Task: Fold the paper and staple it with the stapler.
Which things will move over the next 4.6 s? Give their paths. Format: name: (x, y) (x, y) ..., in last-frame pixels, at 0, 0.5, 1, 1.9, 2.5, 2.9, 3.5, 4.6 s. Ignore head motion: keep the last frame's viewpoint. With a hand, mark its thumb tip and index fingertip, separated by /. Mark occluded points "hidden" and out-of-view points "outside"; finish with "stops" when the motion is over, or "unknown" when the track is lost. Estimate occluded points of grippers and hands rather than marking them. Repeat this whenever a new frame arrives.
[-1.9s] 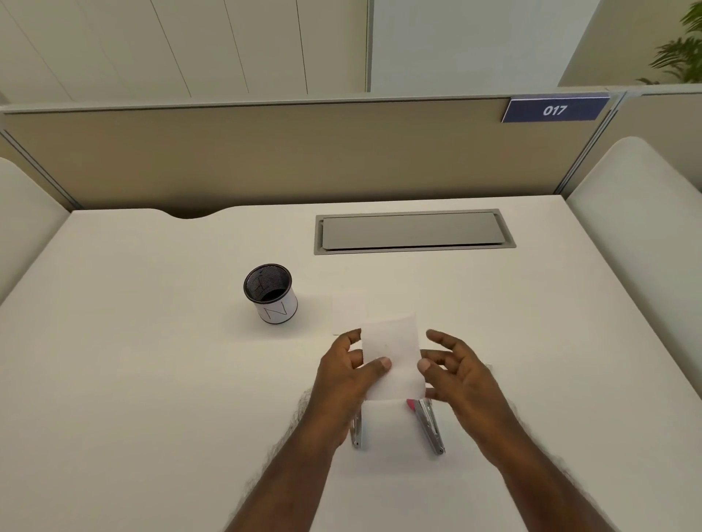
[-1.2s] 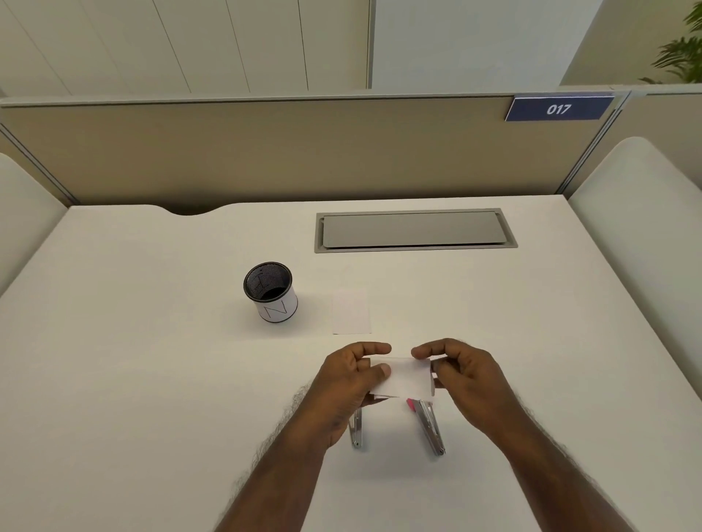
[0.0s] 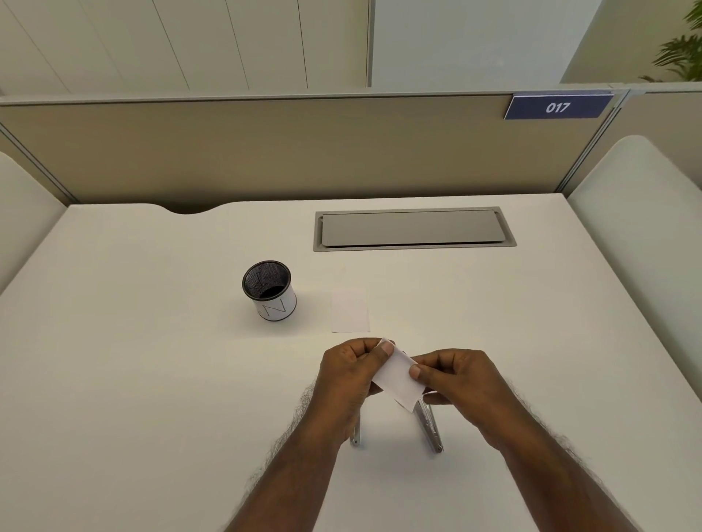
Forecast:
small white paper: (398, 376) (401, 382) (400, 370) (380, 360) (391, 368) (400, 382) (404, 388) (386, 362)
pink-tipped metal stapler: (430, 426) (430, 426) (430, 426) (430, 396) (424, 376) (415, 385) (412, 391) (430, 415)
left hand: (391, 344)/(396, 348) (395, 346)/(399, 348) (394, 353)/(397, 347) (367, 355)/(375, 352) (380, 354)/(390, 354) (392, 363)/(401, 364) (393, 371)/(402, 370) (376, 365)/(374, 360)
right hand: (412, 368)/(406, 369) (412, 369)/(410, 376) (412, 363)/(413, 371) (429, 403)/(427, 396) (419, 374)/(413, 380) (408, 383)/(408, 389) (404, 386)/(402, 391) (415, 407)/(432, 406)

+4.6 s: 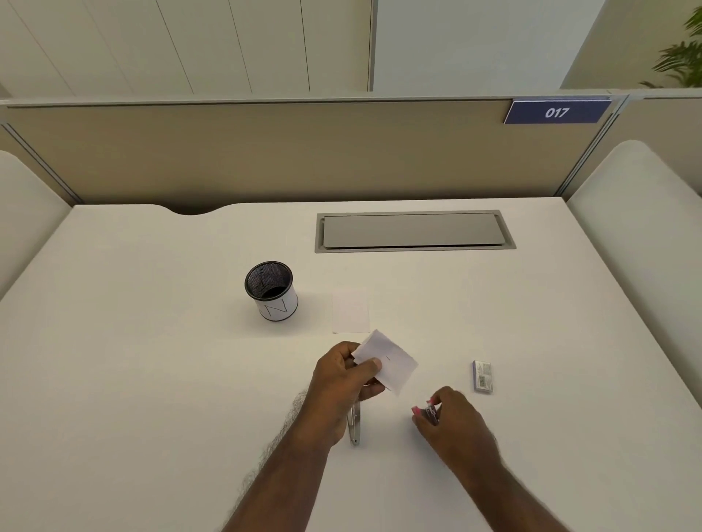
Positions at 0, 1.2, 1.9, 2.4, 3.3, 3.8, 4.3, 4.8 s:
small white paper: (386, 361) (389, 255) (381, 227) (396, 238) (391, 258) (351, 329) (326, 344) (312, 316)
pink-tipped metal stapler: (429, 415) (435, 428) stops
left hand: (376, 364)/(374, 359) (361, 244)/(374, 246) (367, 229)/(392, 219) (378, 233)/(397, 232) (376, 247)/(384, 239) (344, 328)/(362, 311) (310, 333)/(323, 324) (272, 351)/(266, 325)
right hand: (415, 407)/(431, 406) (419, 255)/(403, 262) (398, 257)/(377, 224) (426, 225)/(411, 226) (415, 253)/(397, 244) (340, 360)/(340, 321) (337, 335)/(332, 334) (326, 310)/(322, 307)

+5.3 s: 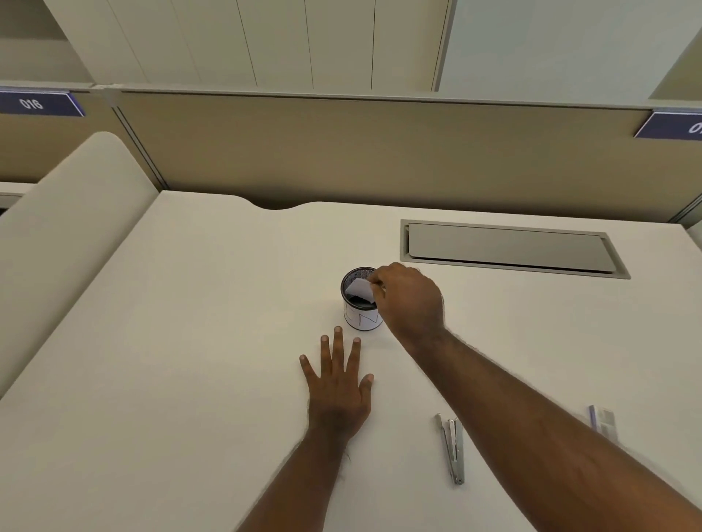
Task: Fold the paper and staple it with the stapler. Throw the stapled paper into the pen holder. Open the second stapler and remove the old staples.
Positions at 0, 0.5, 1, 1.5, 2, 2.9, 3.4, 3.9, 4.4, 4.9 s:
silver metal stapler: (453, 449) (453, 449) (453, 449) (453, 449) (453, 449) (460, 448) (478, 457) (470, 454) (472, 439) (476, 457)
left hand: (366, 377)/(354, 346) (368, 376)/(354, 345) (367, 376)/(353, 346) (379, 398)/(366, 368) (442, 469)/(424, 428) (460, 426)/(455, 420) (484, 435)/(484, 444) (465, 415)/(466, 423) (449, 403)/(464, 395) (479, 406)/(493, 397)
right hand: (382, 280)/(375, 282) (369, 287)/(373, 295) (361, 288)/(366, 292) (464, 333)/(472, 302) (471, 485)/(499, 431) (464, 437)/(465, 423) (487, 453)/(483, 440) (496, 441)/(496, 433) (494, 487)/(516, 483) (503, 423)/(492, 391)

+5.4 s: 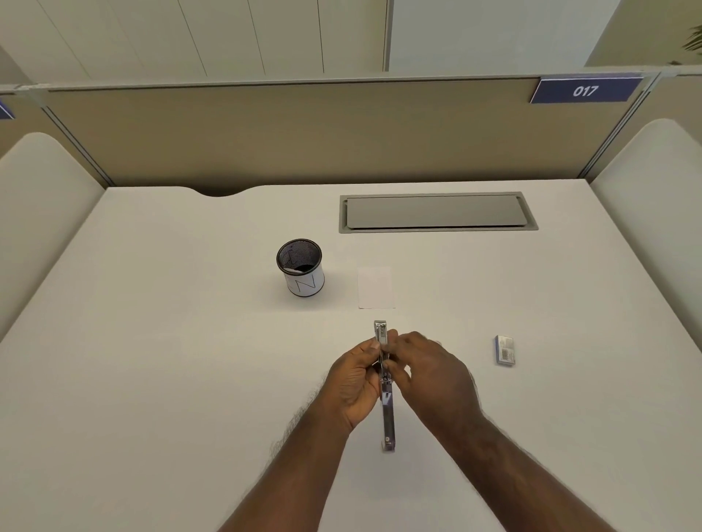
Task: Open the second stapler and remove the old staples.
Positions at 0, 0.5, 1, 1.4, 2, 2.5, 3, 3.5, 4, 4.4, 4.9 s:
silver metal stapler: (385, 385) (384, 391) (389, 387) (387, 384) (387, 387) (390, 391) (390, 400) (388, 400) (388, 406) (384, 401) (384, 407)
left hand: (380, 346)/(396, 338) (379, 352)/(396, 344) (382, 346)/(399, 340) (382, 344)/(400, 338) (380, 350)/(399, 338) (388, 353)/(408, 347) (389, 364)/(409, 356) (389, 366)/(409, 358) (385, 373)/(404, 365) (383, 367)/(402, 360) (386, 376)/(405, 368)
right hand: (390, 357)/(381, 345) (392, 374)/(391, 368) (396, 369)/(396, 365) (400, 355)/(393, 357) (391, 362)/(382, 362) (394, 358)/(391, 353) (395, 368)/(394, 366) (397, 369)/(398, 374) (394, 375)/(392, 375) (390, 372)/(388, 370) (395, 377)/(392, 377)

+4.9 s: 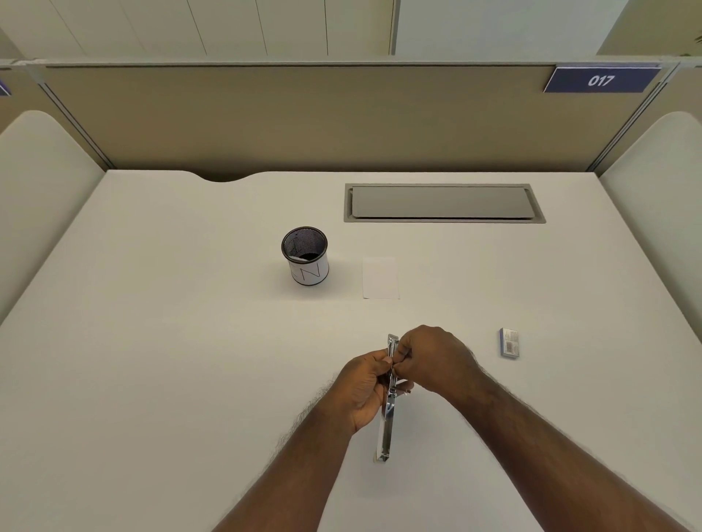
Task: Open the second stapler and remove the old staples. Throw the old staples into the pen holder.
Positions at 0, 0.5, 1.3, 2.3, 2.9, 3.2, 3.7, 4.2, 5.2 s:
left hand: (391, 367)/(411, 359) (391, 372)/(410, 364) (388, 369)/(406, 358) (381, 359)/(395, 359) (375, 357)/(374, 368) (381, 354)/(380, 363) (359, 345)/(359, 328) (326, 341)/(315, 310) (319, 338)/(307, 312)
right hand: (401, 368)/(398, 367) (399, 371)/(398, 372) (393, 368)/(400, 370) (391, 371)/(398, 370) (398, 365)/(395, 360) (400, 366)/(397, 362) (390, 351)/(390, 351) (336, 290)/(336, 288) (328, 242)/(325, 244)

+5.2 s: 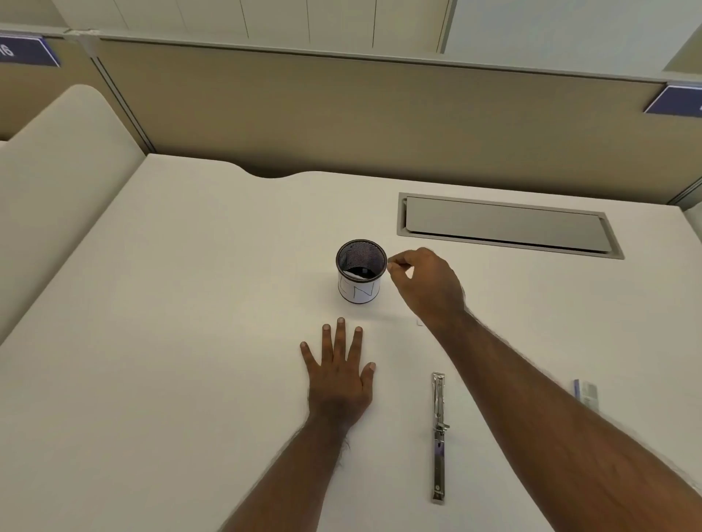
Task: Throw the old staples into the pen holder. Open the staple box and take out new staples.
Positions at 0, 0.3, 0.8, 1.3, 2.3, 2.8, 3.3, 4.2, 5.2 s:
small staple box: (587, 395) (587, 395) (587, 395) (587, 395) (558, 385) (541, 379) (538, 383) stops
left hand: (368, 366)/(355, 334) (385, 385)/(373, 351) (477, 402)/(468, 360) (562, 429)/(557, 386) (566, 382)/(564, 368) (537, 361)/(546, 361) (529, 363)/(550, 367) (554, 373)/(557, 377) (538, 361)/(547, 369)
right hand: (395, 262)/(390, 263) (457, 345)/(454, 329) (582, 451)/(606, 411) (584, 418)/(597, 390) (571, 404)/(580, 392) (579, 420)/(573, 401) (582, 409)/(575, 401) (571, 411)/(564, 412) (578, 412)/(559, 407)

